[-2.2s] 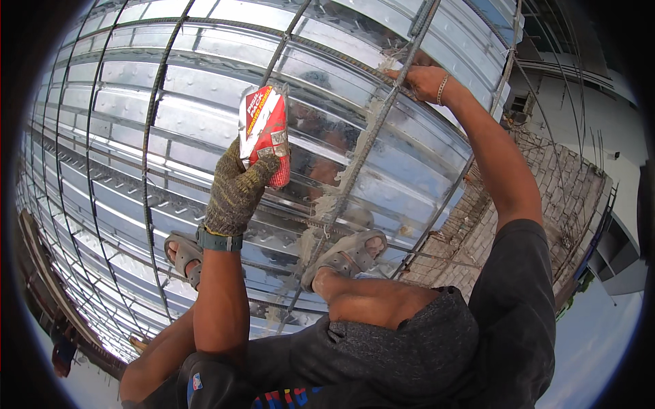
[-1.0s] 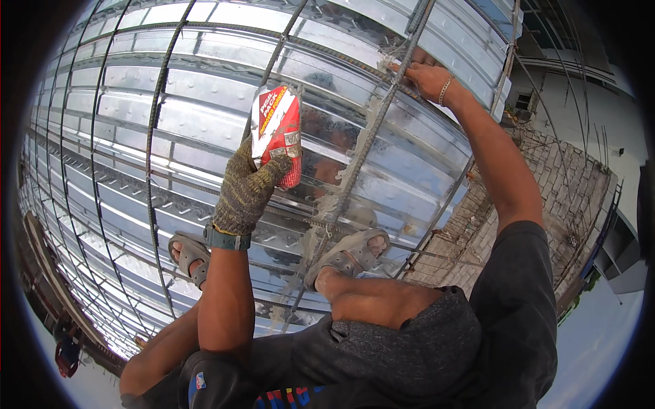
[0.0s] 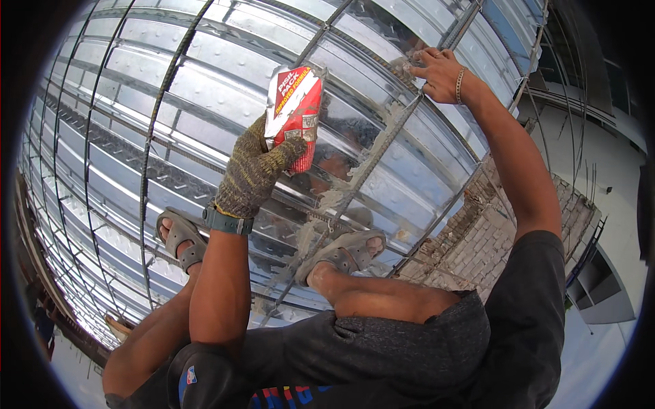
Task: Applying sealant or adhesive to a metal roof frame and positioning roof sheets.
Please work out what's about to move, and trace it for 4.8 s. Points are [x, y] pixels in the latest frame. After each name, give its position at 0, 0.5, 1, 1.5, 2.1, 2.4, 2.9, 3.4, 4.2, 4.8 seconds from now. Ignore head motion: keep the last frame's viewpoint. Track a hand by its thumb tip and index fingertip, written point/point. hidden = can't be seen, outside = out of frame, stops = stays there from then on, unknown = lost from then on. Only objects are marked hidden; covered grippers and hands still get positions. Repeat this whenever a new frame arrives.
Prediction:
red and white sealant pouch: [294, 116] [269, 119] [264, 124] [257, 121] [266, 121] [260, 120] [263, 117] [268, 118] [275, 113] [270, 101]
left hand: [300, 141]/[295, 118] [276, 144]/[274, 121] [271, 148]/[268, 127] [261, 144]/[261, 125] [269, 144]/[269, 122] [265, 142]/[266, 121] [269, 139]/[271, 119] [273, 139]/[273, 119] [279, 134]/[281, 114] [272, 129]/[273, 103]
right hand: [434, 85]/[413, 67] [437, 96]/[417, 74] [446, 81]/[427, 66] [441, 93]/[429, 72] [447, 78]/[428, 68] [454, 66]/[438, 58] [457, 76]/[444, 65] [456, 62]/[446, 61] [456, 80]/[444, 57] [447, 156]/[440, 141]

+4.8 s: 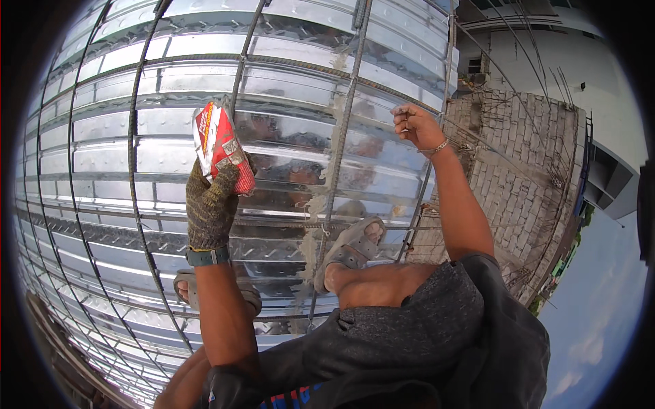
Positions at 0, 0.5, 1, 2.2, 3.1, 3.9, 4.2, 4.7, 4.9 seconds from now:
red and white sealant pouch: [219, 146] [257, 114] [234, 124] [334, 149] [409, 116] [429, 115] [417, 107] [418, 118] [421, 115]
left hand: [229, 169]/[223, 146] [264, 141]/[262, 112] [240, 148]/[239, 123] [345, 172]/[335, 146] [401, 134]/[407, 105] [418, 122]/[424, 105] [401, 108]/[413, 100] [400, 115]/[413, 115] [400, 110]/[414, 113]
right hand: [405, 121]/[394, 110] [429, 133]/[416, 126] [393, 108]/[392, 108] [407, 141]/[413, 134] [421, 187]/[420, 175] [498, 163]/[500, 153] [496, 242]/[501, 232] [443, 272]/[448, 261] [435, 271]/[439, 259]

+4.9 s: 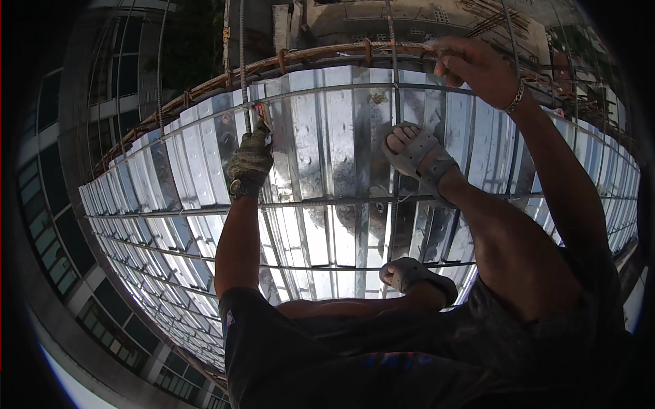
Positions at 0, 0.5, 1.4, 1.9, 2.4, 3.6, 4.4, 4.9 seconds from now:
red and white sealant pouch: [260, 117] [260, 118] [266, 129] [266, 134] [267, 140] [269, 159] [278, 177] [197, 254]
left hand: [267, 144]/[263, 123] [263, 146]/[261, 124] [269, 155]/[267, 134] [269, 161]/[266, 139] [270, 164]/[266, 145] [274, 183]/[270, 164] [275, 203]/[272, 182] [224, 275]/[215, 261]
right hand: [447, 58]/[429, 45] [442, 59]/[426, 48] [420, 58]/[403, 48] [416, 56]/[401, 48] [416, 51]/[399, 43] [389, 63]/[373, 50] [373, 59]/[351, 47] [323, 120]/[317, 115]

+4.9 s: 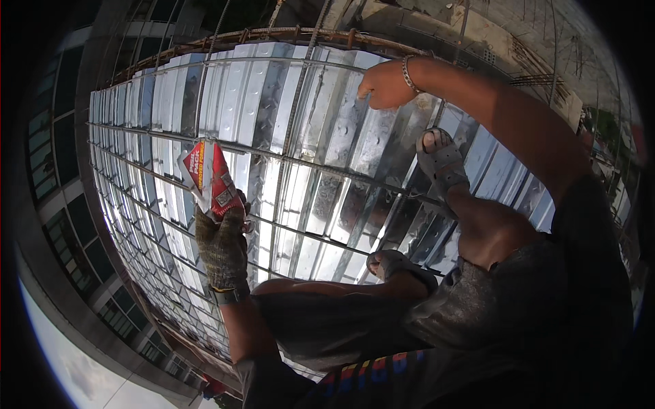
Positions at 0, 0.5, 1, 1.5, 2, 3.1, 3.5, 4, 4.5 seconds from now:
red and white sealant pouch: [210, 180] [178, 229] [189, 252] [184, 254] [185, 252] [190, 245] [187, 254] [187, 248] [186, 256]
left hand: [232, 209]/[225, 193] [199, 258]/[202, 232] [206, 280]/[208, 257] [206, 284]/[208, 259] [205, 278]/[208, 253] [211, 274]/[213, 254] [207, 279]/[206, 259] [207, 277]/[209, 254] [205, 283]/[207, 260]
right hand: [373, 101]/[366, 96] [316, 108]/[331, 82] [311, 99]/[328, 78] [311, 108]/[327, 91] [303, 119]/[313, 98] [303, 125]/[315, 111] [311, 127]/[295, 134] [303, 113]/[302, 130] [309, 168]/[306, 147]

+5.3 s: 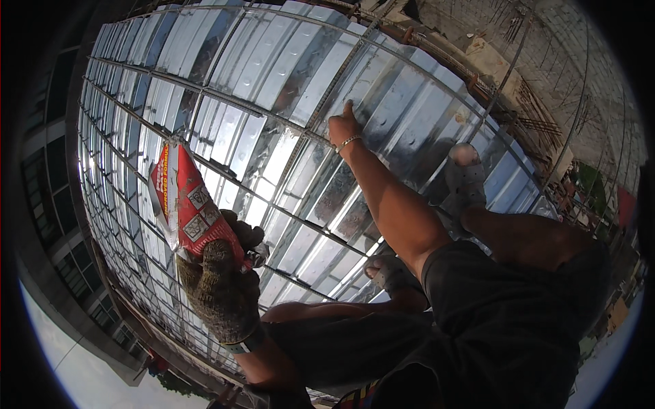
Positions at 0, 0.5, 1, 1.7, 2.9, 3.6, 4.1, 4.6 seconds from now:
red and white sealant pouch: [188, 203] [191, 206] [193, 201] [332, 102] [334, 80] [382, 84] [325, 90] [407, 93]
left hand: [212, 252]/[211, 220] [213, 250]/[210, 221] [217, 242]/[219, 218] [335, 133]/[326, 115] [387, 159]/[381, 155] [362, 131]/[400, 141] [363, 125]/[351, 110] [414, 146]/[417, 143]
right hand: [336, 112]/[331, 112] [302, 122]/[299, 132] [330, 113]/[323, 125] [383, 100]/[390, 88] [370, 141]/[354, 72] [446, 97]/[320, 52] [329, 110]/[346, 60] [449, 103]/[363, 75]

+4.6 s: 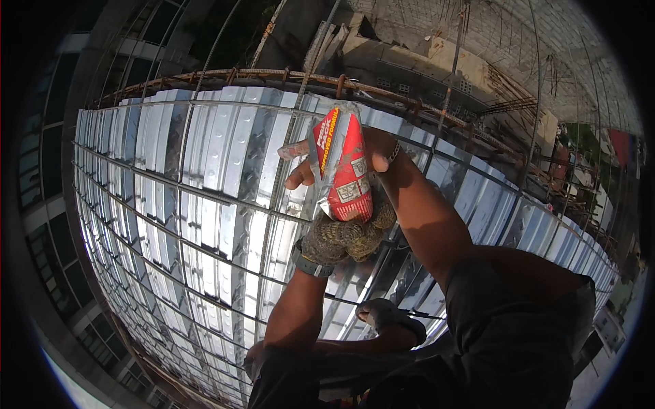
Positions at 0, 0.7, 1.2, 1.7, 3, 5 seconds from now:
red and white sealant pouch: [342, 164] [299, 157] [319, 158] [325, 149] [320, 118] [310, 151]
left hand: [357, 222]/[370, 206] [324, 183]/[315, 178] [324, 204]/[354, 204] [325, 172]/[304, 164] [313, 127]/[297, 123] [303, 159]/[290, 159]
right hand: [383, 170]/[295, 156] [301, 183]/[310, 147] [327, 188]/[294, 163] [309, 158]/[321, 162] [324, 193]/[328, 185] [320, 202]/[323, 194]

